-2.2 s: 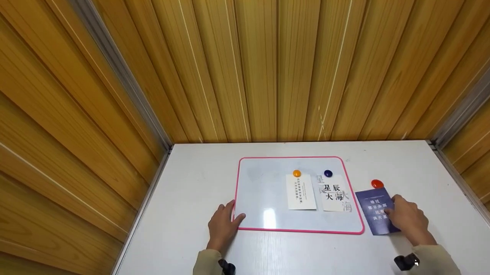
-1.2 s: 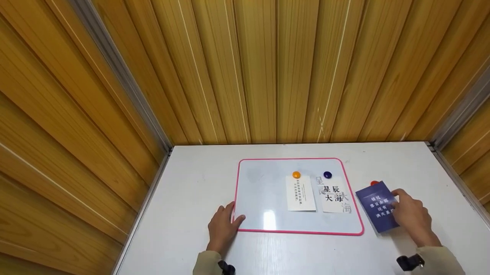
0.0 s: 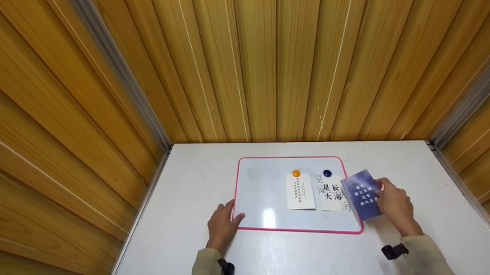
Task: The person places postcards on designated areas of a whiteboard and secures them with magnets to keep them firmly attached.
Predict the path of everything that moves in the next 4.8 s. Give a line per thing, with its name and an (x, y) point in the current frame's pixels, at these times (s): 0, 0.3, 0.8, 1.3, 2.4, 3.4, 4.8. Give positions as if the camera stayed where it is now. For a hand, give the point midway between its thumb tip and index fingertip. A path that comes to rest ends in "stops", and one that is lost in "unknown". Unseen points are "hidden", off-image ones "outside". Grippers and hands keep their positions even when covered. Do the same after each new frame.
dark blue postcard: (364, 195) (354, 191) (343, 188) (332, 186) (311, 184) (289, 182) (271, 184)
right hand: (381, 189) (372, 187) (362, 183) (348, 181) (327, 178) (303, 177) (285, 181)

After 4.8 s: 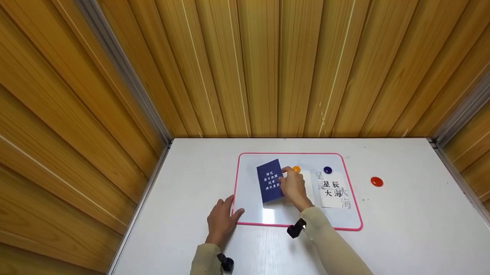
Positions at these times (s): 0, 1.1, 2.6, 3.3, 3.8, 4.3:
right hand: (285, 177) (279, 180) (274, 189) stops

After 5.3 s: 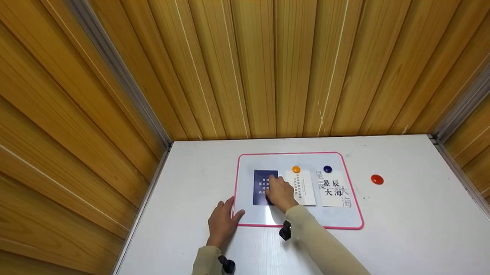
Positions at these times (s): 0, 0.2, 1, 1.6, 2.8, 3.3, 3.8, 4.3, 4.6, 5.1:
right hand: (273, 189) (274, 188) (275, 182) (280, 175) (307, 169) (318, 168) (333, 167) (344, 168) (351, 171) (362, 176)

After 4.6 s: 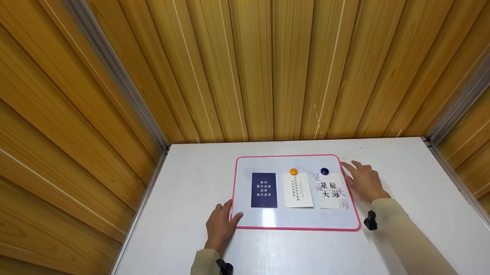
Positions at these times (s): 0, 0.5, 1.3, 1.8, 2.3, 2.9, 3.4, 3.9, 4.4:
right hand: (348, 173) (358, 178) (368, 184) (373, 186) (373, 185) (373, 185) (373, 185) (370, 180) (369, 175)

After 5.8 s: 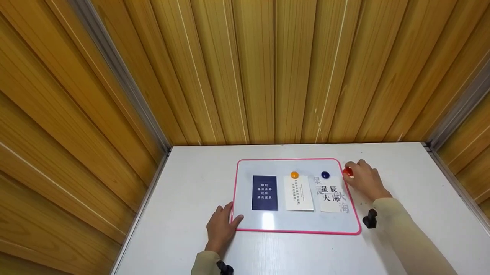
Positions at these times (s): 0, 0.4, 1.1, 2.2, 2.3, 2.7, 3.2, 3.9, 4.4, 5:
red round magnet: (348, 172) (341, 171) (329, 169) (312, 166) (310, 166) (305, 165) (298, 166) (288, 166) (280, 167) (273, 169)
right hand: (349, 174) (342, 172) (330, 172) (313, 167) (311, 167) (307, 167) (299, 167) (289, 167) (281, 169) (275, 171)

